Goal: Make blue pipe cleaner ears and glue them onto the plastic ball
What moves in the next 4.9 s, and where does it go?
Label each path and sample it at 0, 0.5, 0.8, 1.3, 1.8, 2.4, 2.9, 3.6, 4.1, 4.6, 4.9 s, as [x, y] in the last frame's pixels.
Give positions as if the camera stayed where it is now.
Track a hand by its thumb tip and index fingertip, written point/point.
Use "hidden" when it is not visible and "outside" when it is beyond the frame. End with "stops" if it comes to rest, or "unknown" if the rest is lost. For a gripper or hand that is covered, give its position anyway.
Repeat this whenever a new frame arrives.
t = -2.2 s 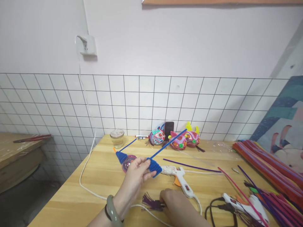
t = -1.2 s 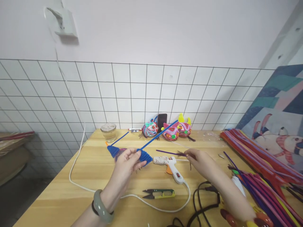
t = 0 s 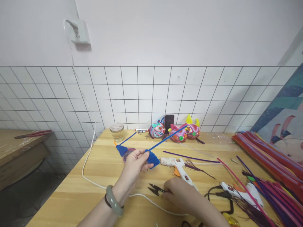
blue pipe cleaner ear: [153, 159] [151, 160] [156, 163] [162, 174] stops
yellow and black thread snips: [160, 190] [174, 177] [171, 168] [170, 168] [168, 167] [169, 168] [168, 167] [167, 167] stops
left hand: [152, 152]/[149, 154] [150, 150]/[148, 154] [156, 155]/[156, 158] [163, 162]/[165, 163] [163, 164]/[164, 169] [163, 164]/[166, 166] [162, 163]/[166, 164] [162, 162]/[166, 164] [162, 162]/[165, 166] [163, 163]/[165, 165] [164, 163]/[165, 170]
right hand: [167, 195]/[170, 202] [170, 173]/[170, 182] [167, 167]/[171, 178] [164, 171]/[166, 177] [166, 170]/[167, 178] [166, 171]/[164, 175] [165, 171]/[163, 174] [164, 171]/[162, 173] [163, 170]/[159, 169] [162, 170]/[157, 164] [162, 169]/[157, 164]

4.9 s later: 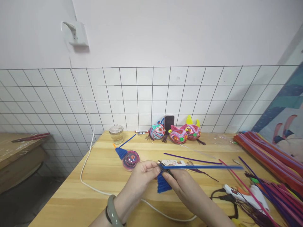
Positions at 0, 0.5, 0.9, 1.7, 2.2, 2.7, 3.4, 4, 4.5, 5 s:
blue pipe cleaner ear: [162, 182] [161, 181] [161, 181] [160, 180] [162, 182] [162, 182] [163, 183] [164, 180] [166, 182] [166, 176]
yellow and black thread snips: [166, 170] [164, 169] [164, 169] [165, 169] [165, 169] [165, 169] [164, 170] [197, 166] [205, 177] [213, 188]
blue pipe cleaner offcut: hidden hidden hidden hidden hidden hidden [248, 164] [262, 198] [264, 195] [258, 205]
right hand: [163, 173]/[158, 168] [163, 172]/[165, 182] [163, 171]/[164, 180] [163, 172]/[162, 177] [162, 171]/[159, 173] [163, 172]/[160, 174] [164, 173]/[164, 180] [201, 165]/[198, 167] [200, 167]/[200, 173] [169, 175]/[170, 185]

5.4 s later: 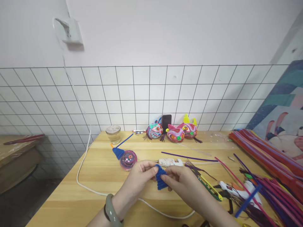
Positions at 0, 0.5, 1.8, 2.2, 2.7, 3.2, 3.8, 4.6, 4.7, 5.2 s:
blue pipe cleaner offcut: [249, 201] [249, 200] [247, 200] [246, 199] [242, 198] [244, 199] [244, 199] [247, 199] stops
left hand: [162, 168]/[162, 171] [161, 166]/[162, 168] [166, 176]/[171, 175] [167, 176]/[171, 176] [169, 173]/[170, 181] [166, 171]/[168, 178] [165, 170]/[164, 171] [162, 167]/[162, 169] [163, 168]/[163, 170] [164, 169]/[164, 172]
right hand: [162, 177]/[160, 182] [162, 176]/[160, 180] [166, 164]/[166, 171] [167, 166]/[168, 175] [165, 169]/[166, 176] [168, 163]/[166, 172] [165, 166]/[168, 178] [163, 169]/[164, 175] stops

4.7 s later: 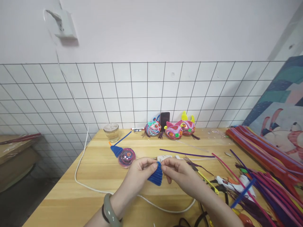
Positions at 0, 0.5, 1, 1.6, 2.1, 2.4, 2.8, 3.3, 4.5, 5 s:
blue pipe cleaner ear: [157, 175] [157, 177] [159, 175] [153, 166] [149, 160] [147, 159] [148, 158] [148, 157] [157, 167] [144, 154]
white glue gun with orange trigger: [166, 158] [166, 158] [166, 158] [166, 158] [174, 163] [172, 152] [179, 138] [178, 146] [174, 147] [173, 153]
blue pipe cleaner offcut: [243, 194] [244, 193] [244, 192] [251, 183] [247, 189] [248, 188] [247, 190] [245, 193] [242, 195] [247, 194]
left hand: [161, 164]/[161, 167] [162, 165]/[162, 169] [163, 167]/[164, 165] [155, 160]/[153, 158] [151, 155]/[147, 152] [148, 153]/[145, 148] [148, 152]/[147, 150] [148, 152]/[148, 152] [158, 162]/[156, 158] [143, 149]/[141, 146]
right hand: [160, 167]/[161, 172] [160, 168]/[162, 173] [161, 165]/[164, 172] [184, 159]/[189, 165] [179, 176]/[181, 176] [174, 163]/[175, 164] [177, 149]/[179, 155] [169, 158]/[168, 159] [164, 157]/[165, 156] [169, 162]/[167, 166]

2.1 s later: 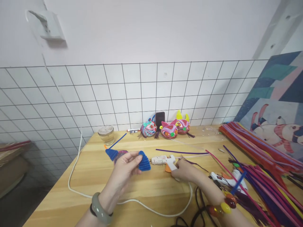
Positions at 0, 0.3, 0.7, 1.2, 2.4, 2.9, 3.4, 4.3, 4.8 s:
blue pipe cleaner ear: [144, 162] [142, 160] [142, 160] [142, 159] [151, 169] [138, 156] stops
white glue gun with orange trigger: [169, 163] [165, 152] [166, 139] [164, 148] [165, 148] [160, 155] stops
blue pipe cleaner offcut: [239, 183] [239, 182] [237, 185] [234, 188] [232, 190] [236, 189] [237, 188] [235, 189] [234, 190]
left hand: [145, 156]/[142, 154] [142, 154]/[140, 150] [142, 153]/[141, 151] [142, 154]/[143, 154] [153, 163]/[151, 159] [137, 151]/[135, 148] stops
right hand: [175, 175]/[177, 175] [169, 163]/[170, 163] [170, 149]/[173, 155] [163, 158]/[162, 159] [159, 158]/[160, 156] [162, 163]/[161, 167] [160, 165]/[160, 169] [158, 165]/[162, 173] [159, 165]/[162, 172]

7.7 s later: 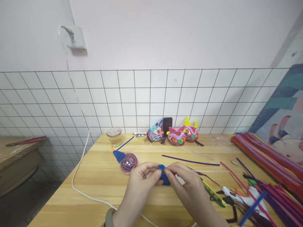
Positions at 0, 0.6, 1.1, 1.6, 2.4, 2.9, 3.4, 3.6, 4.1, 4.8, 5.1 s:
blue pipe cleaner ear: [163, 175] [164, 176] [165, 177] [164, 177] [163, 177] [164, 179] [164, 178] [158, 172] [150, 167] [154, 171] [154, 172]
blue pipe cleaner offcut: [252, 208] [251, 208] [251, 208] [252, 208] [251, 208] [250, 208] [251, 208] [251, 210] [256, 203] [252, 206] [253, 202]
left hand: [166, 171]/[162, 168] [164, 170]/[162, 169] [165, 171]/[163, 170] [164, 169]/[162, 169] [164, 169]/[161, 169] [167, 172]/[163, 172] [165, 170]/[162, 171] [158, 164]/[156, 164] [149, 159]/[148, 161] [152, 163]/[153, 164] [153, 163]/[154, 165]
right hand: [167, 171]/[164, 176] [167, 169]/[165, 178] [167, 170]/[165, 178] [166, 169]/[165, 178] [165, 170]/[162, 175] [166, 171]/[165, 178] [165, 170]/[164, 179] [170, 164]/[170, 175] [164, 168]/[164, 176] [156, 177]/[156, 186] [157, 176]/[160, 189]

